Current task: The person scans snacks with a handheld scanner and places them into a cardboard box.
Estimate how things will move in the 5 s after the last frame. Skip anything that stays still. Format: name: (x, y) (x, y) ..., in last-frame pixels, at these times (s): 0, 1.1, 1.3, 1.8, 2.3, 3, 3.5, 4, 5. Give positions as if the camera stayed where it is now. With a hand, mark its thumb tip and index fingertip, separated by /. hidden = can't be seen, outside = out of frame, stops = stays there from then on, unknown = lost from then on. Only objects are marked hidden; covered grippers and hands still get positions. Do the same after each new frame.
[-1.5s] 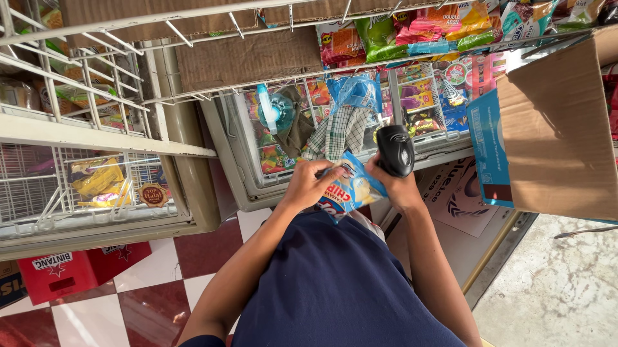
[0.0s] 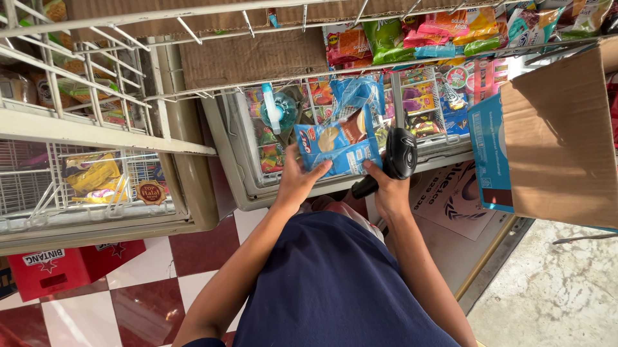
black handheld barcode scanner: (400, 154) (388, 150) (361, 165) (397, 154) (467, 159) outside hidden hidden hidden
blue Oops chips bag: (338, 145) (332, 162) (327, 153) (342, 154) (393, 144) hidden hidden hidden hidden
left hand: (329, 161)/(308, 141) (328, 158)/(322, 150) (325, 152)/(317, 145) (338, 163)/(323, 142) (352, 194)/(369, 141) unknown
right hand: (366, 164)/(380, 155) (363, 162)/(367, 156) (343, 186)/(345, 181) (387, 154)/(376, 157) (411, 168)/(434, 152) outside unknown

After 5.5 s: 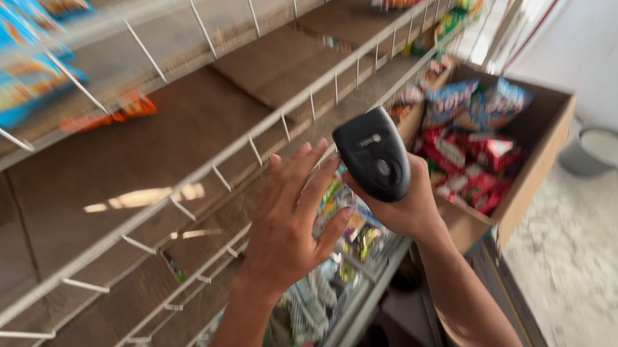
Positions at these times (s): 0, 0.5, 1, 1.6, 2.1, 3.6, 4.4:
black handheld barcode scanner: (373, 155) (370, 261) (353, 259) (380, 241) (378, 242) (352, 277) (369, 249)
blue Oops chips bag: (306, 250) (306, 250) (311, 244) (338, 265) (350, 278) (316, 287) (349, 279)
left hand: (353, 209)/(336, 155) (335, 293)/(325, 272) (308, 261)/(303, 267) (352, 297)/(347, 299) (346, 287)/(312, 265) (312, 286)/(306, 287) (352, 293)/(343, 282)
right hand: (348, 179)/(353, 159) (356, 272)/(354, 262) (343, 271)/(341, 268) (361, 252)/(368, 246) (364, 264)/(367, 251) (346, 296)/(350, 294) (372, 251)/(363, 257)

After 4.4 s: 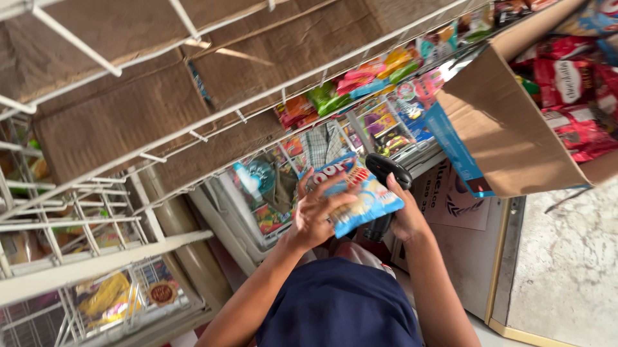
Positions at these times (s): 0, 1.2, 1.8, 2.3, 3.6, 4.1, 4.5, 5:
black handheld barcode scanner: (388, 175) (372, 212) (430, 190) outside hidden hidden hidden outside
blue Oops chips bag: (355, 195) (343, 155) (401, 154) outside hidden hidden hidden hidden
left hand: (355, 210)/(352, 196) (335, 166)/(347, 161) (375, 192)/(377, 145) (506, 132)/(526, 31) outside unknown
right hand: (392, 179)/(377, 180) (350, 228)/(353, 225) (380, 197)/(408, 175) (561, 128)/(601, 120) outside outside unknown

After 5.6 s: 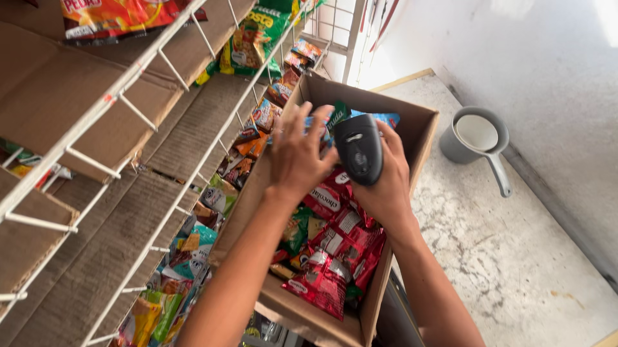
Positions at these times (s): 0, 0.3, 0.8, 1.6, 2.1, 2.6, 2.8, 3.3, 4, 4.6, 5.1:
black handheld barcode scanner: (359, 148) (371, 133) (385, 137) (250, 330) (224, 314) outside outside outside outside outside outside
blue Oops chips bag: (311, 128) (306, 138) (267, 227) outside outside outside outside outside outside outside outside
blue Oops chips bag: (382, 123) (393, 116) (330, 147) outside (199, 336) (204, 336) stops
left hand: (338, 147)/(327, 108) (357, 139)/(338, 132) (311, 163)/(290, 165) outside outside outside outside outside outside outside outside
right hand: (351, 166)/(359, 127) (351, 146)/(366, 134) (356, 148)/(365, 139) outside/(237, 335) (211, 334)/(217, 321) outside outside outside outside outside outside

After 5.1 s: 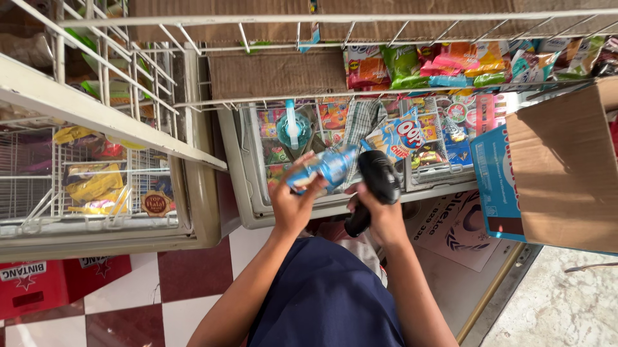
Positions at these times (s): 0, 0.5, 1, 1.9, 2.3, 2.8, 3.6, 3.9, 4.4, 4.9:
black handheld barcode scanner: (378, 178) (434, 168) (526, 180) hidden hidden hidden outside (564, 147) (426, 177) (428, 176)
blue Oops chips bag: (323, 170) (385, 186) (476, 144) hidden hidden hidden hidden hidden hidden hidden
blue Oops chips bag: (397, 137) (397, 137) (397, 137) (397, 137) (397, 137) (397, 137) (397, 137) (397, 137) (397, 137) (392, 151)
left hand: (326, 180)/(313, 158) (362, 237)/(389, 216) (449, 168)/(460, 104) unknown
right hand: (354, 189)/(352, 185) (419, 187)/(420, 160) (464, 181)/(501, 151) unknown

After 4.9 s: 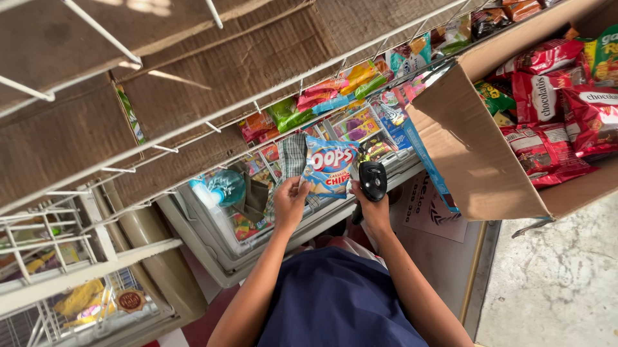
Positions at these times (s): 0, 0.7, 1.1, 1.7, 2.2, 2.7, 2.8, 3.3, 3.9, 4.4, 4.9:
black handheld barcode scanner: (373, 180) (344, 191) (343, 189) (363, 178) (356, 179) (365, 177) (372, 173) (351, 206) (326, 178) (295, 196) (326, 181)
blue Oops chips bag: (329, 168) (303, 210) (298, 214) (317, 194) (304, 199) (314, 205) (318, 203) (295, 199) (265, 225) (247, 240) (272, 228)
green-and-white checked cloth: (293, 157) (293, 157) (293, 157) (293, 157) (293, 157) (293, 157) (293, 157) (293, 157) (293, 157) (289, 174) (295, 197)
left hand: (308, 183)/(307, 180) (300, 199)/(302, 198) (299, 208)/(300, 207) (327, 201)/(301, 185) (311, 194)/(310, 193) (311, 199)/(282, 185) (331, 207)/(318, 183) (328, 213)/(309, 186) (287, 221)/(281, 210) (273, 230)/(265, 220) (311, 221)/(289, 203)
right hand: (353, 187)/(353, 182) (328, 212)/(331, 199) (327, 212)/(329, 201) (342, 197)/(345, 187) (339, 194)/(337, 187) (349, 193)/(348, 184) (353, 189)/(353, 182) (344, 222)/(346, 220) (314, 196)/(318, 188) (305, 202)/(300, 184) (320, 201)/(319, 191)

